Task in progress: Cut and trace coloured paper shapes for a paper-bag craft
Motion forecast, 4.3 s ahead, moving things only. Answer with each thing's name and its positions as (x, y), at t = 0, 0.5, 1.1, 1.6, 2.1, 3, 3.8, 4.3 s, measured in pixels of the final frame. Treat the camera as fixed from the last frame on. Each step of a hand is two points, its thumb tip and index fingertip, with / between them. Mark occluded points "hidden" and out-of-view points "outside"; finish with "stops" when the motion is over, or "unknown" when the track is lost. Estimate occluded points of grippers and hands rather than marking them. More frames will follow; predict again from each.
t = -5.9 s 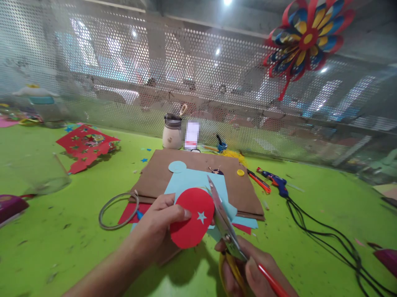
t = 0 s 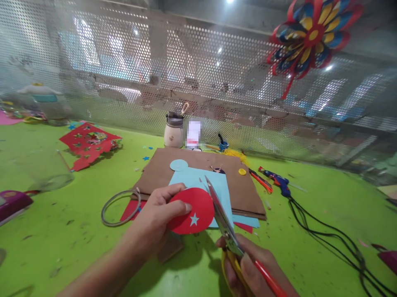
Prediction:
light blue paper offcut: hidden (178, 246) (175, 244) (174, 242) (175, 251) (171, 246) (184, 260) (182, 266)
right hand: (238, 254)/(218, 252) (241, 252)/(217, 251) (240, 254)/(217, 252) (241, 255)/(218, 255) (239, 254)/(219, 256) (241, 257)/(218, 256) (241, 259)/(218, 257) (239, 258)/(218, 261)

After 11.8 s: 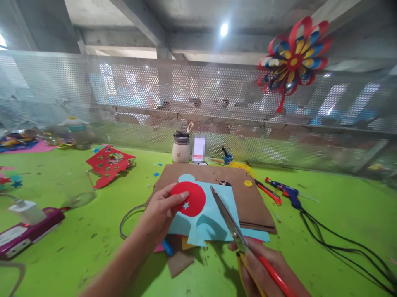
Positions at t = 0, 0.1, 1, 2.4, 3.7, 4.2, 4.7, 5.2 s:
red paper circle with star cutout: (188, 199) (188, 191) (199, 198) (205, 215) (205, 215) (205, 215) (205, 211) (214, 211)
scissors with red and yellow handles: hidden (242, 235) (263, 235) (250, 286) (253, 256) (261, 248) (263, 243) (276, 219)
light blue paper offcut: (203, 230) (206, 233) (222, 234) hidden hidden hidden hidden hidden
left hand: (191, 194)/(190, 194) (190, 191)/(188, 189) (202, 210)/(198, 195) (201, 204)/(203, 198) unknown

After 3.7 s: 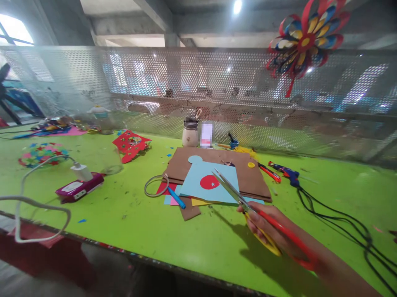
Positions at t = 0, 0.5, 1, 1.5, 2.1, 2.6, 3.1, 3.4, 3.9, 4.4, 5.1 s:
red paper circle with star cutout: (210, 182) (210, 182) (209, 183) (215, 175) (232, 187) (228, 183) (212, 177) stops
scissors with red and yellow handles: (244, 204) (252, 202) (254, 200) (265, 178) (256, 168) (257, 178) (237, 185) (235, 194) stops
right hand: (248, 212)/(240, 214) (245, 207)/(243, 204) (248, 206)/(244, 200) (264, 183)/(256, 185) (244, 183)/(244, 173) (238, 190)/(239, 180) (237, 197)/(226, 191) (228, 203)/(223, 199) (227, 208)/(223, 206) (231, 205)/(225, 200) (233, 205)/(223, 201)

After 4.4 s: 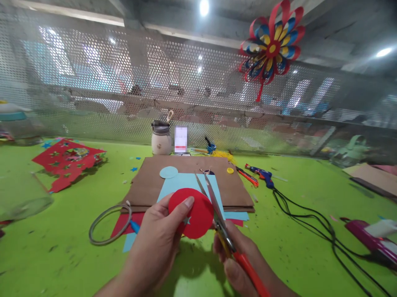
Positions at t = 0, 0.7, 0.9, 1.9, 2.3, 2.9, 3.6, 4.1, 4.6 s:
red paper circle with star cutout: (191, 213) (190, 213) (190, 213) (189, 214) (187, 213) (187, 214) (186, 214) (191, 208) (189, 198)
scissors with red and yellow handles: (221, 229) (222, 232) (223, 231) (223, 233) (223, 235) (223, 237) (222, 237) (223, 226) (235, 204)
left hand: (199, 198)/(199, 202) (198, 198)/(199, 197) (199, 198)/(200, 196) (199, 201)/(200, 198) (197, 199)/(197, 202) (197, 201)/(196, 204) (196, 201)/(197, 205) (191, 201)/(196, 205) (190, 196)/(194, 191)
right hand: (224, 265)/(211, 240) (226, 263)/(209, 242) (226, 264)/(208, 243) (226, 262)/(208, 237) (224, 263)/(208, 238) (225, 261)/(209, 238) (221, 256)/(211, 249) (214, 242)/(213, 232) (242, 215)/(238, 203)

